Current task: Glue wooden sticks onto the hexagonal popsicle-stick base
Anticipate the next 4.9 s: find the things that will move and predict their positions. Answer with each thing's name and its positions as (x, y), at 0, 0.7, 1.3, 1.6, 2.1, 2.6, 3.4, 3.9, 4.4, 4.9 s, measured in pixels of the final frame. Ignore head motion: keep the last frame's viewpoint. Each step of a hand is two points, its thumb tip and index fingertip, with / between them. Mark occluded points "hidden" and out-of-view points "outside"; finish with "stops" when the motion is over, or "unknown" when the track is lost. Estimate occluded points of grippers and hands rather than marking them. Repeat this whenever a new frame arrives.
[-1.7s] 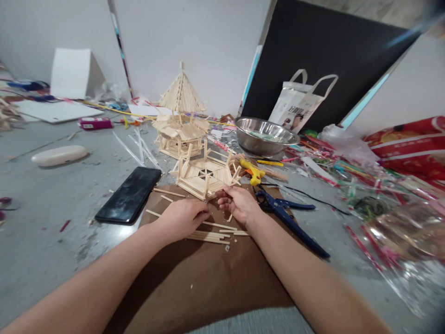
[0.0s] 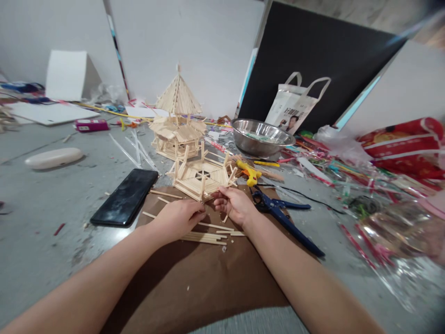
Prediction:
thin wooden stick: (215, 193) (224, 199) (219, 207) stops
thin wooden stick: (216, 226) (218, 227) (215, 223) (217, 218) (221, 215) (222, 216) (217, 228) stops
thin wooden stick: (226, 217) (227, 214) (231, 213) (235, 204) stops
left hand: (204, 214)/(202, 217) (204, 224)/(203, 224) (199, 219)/(195, 221) (200, 216)/(197, 219) (204, 218)/(202, 221) (204, 224)/(198, 225) (197, 201)/(199, 190) (198, 204)/(202, 185) stops
right hand: (219, 188)/(218, 190) (222, 195)/(225, 200) (228, 202)/(231, 212) (240, 221)/(240, 224) (236, 212)/(234, 210) (241, 210)/(238, 213) (244, 200)/(241, 194) (234, 183)/(232, 186) stops

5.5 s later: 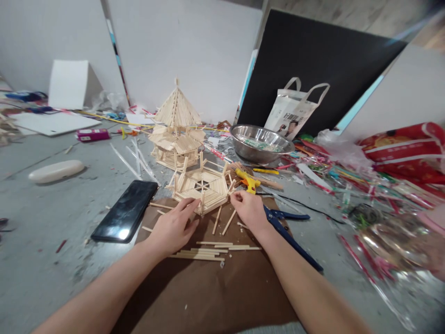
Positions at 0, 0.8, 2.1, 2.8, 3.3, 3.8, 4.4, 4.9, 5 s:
thin wooden stick: (217, 220) (217, 220) (218, 230) (227, 223) (222, 219) (224, 207) (216, 205) stops
thin wooden stick: (215, 243) (215, 243) (217, 242) (214, 224) (209, 229) (209, 228) (208, 229) (209, 229) (209, 233)
left hand: (195, 220)/(201, 200) (204, 248)/(200, 242) (200, 239)/(198, 241) (200, 228)/(196, 234) (196, 231)/(190, 234) stops
right hand: (234, 196)/(232, 198) (248, 212)/(244, 213) (223, 229)/(222, 231) (239, 218)/(234, 216) (230, 219)/(227, 221) (226, 204)/(225, 205) (222, 201)/(221, 203) stops

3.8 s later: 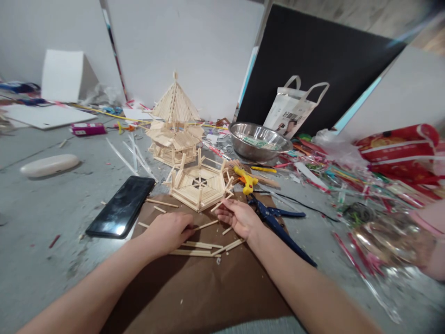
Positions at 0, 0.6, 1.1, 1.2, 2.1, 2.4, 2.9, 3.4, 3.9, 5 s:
thin wooden stick: (221, 203) (214, 201) (214, 202) (214, 202) (215, 201) (222, 210) (214, 222) (214, 222) (212, 225) (208, 221)
left hand: (193, 228)/(189, 231) (193, 229)/(189, 231) (193, 228)/(189, 231) (192, 228)/(189, 231) (192, 228)/(189, 230) (193, 228)/(188, 233) (191, 228)/(190, 228) (193, 222)/(194, 224) (196, 223)/(200, 226) (206, 229)/(202, 235)
right hand: (224, 201)/(223, 202) (220, 197)/(219, 200) (219, 198)/(218, 200) (219, 198)/(218, 200) (219, 198)/(219, 200) (222, 207)/(224, 212) (228, 221)/(224, 220) (220, 217)/(219, 218) (218, 225)/(219, 225) (206, 227)/(203, 224)

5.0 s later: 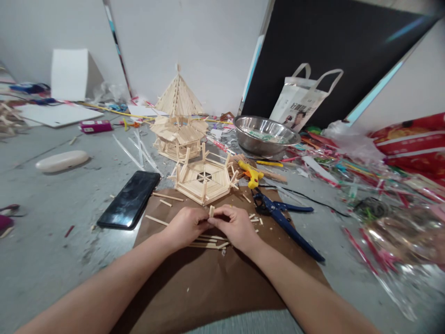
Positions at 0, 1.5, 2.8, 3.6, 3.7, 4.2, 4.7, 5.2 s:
thin wooden stick: (212, 212) (215, 212) (228, 203) (218, 195) stops
thin wooden stick: (210, 213) (210, 213) (209, 214) (212, 225) stops
left hand: (211, 222)/(207, 228) (211, 222)/(212, 225) (202, 223)/(196, 232) (204, 224)/(204, 221) stops
right hand: (211, 220)/(208, 218) (217, 215)/(210, 212) (227, 200)/(228, 201) (225, 193)/(225, 197) stops

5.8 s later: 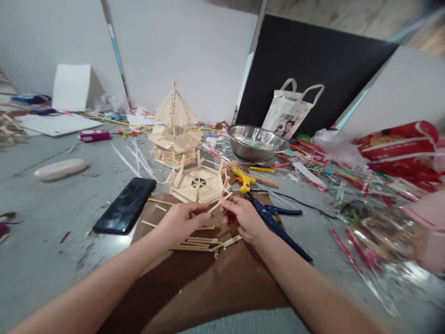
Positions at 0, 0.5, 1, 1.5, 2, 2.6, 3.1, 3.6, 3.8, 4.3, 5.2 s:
yellow hot glue gun: (243, 178) (242, 178) (253, 168) (252, 199) stops
thin wooden stick: (219, 204) (217, 208) (214, 214) (210, 206) (206, 205) stops
left hand: (210, 215)/(211, 211) (216, 221)/(217, 226) (214, 221)/(214, 228) (207, 216)/(212, 217) (200, 213)/(204, 213) stops
right hand: (220, 201)/(222, 206) (247, 175)/(249, 182) (248, 175)/(250, 177) (244, 214)/(242, 206) (247, 209)/(245, 213) (244, 212)/(244, 215) (243, 211)/(245, 215) (245, 210)/(247, 217) (245, 210)/(248, 217) (244, 211)/(249, 219) (246, 210)/(246, 214)

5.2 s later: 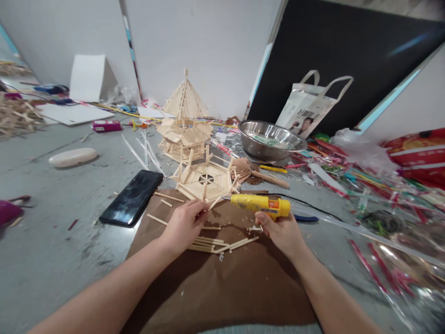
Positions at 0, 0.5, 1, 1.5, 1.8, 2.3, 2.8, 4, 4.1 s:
yellow hot glue gun: (262, 204) (260, 209) (255, 215) (255, 215) (255, 215) (256, 216) (255, 216) (253, 217) (257, 215)
thin wooden stick: (213, 204) (208, 209) (204, 204) stops
left hand: (207, 212)/(212, 212) (207, 202)/(204, 204) (202, 197)/(198, 201) (203, 197)/(198, 201) (202, 197)/(198, 201) (201, 196)/(196, 199) (202, 196)/(195, 201) stops
right hand: (256, 213)/(256, 218) (255, 219)/(255, 221) (250, 225)/(247, 222) (250, 225)/(249, 224) (251, 224)/(249, 223) (251, 226)/(250, 224) (250, 226)/(251, 226) (248, 229)/(247, 222) (252, 224)/(252, 222)

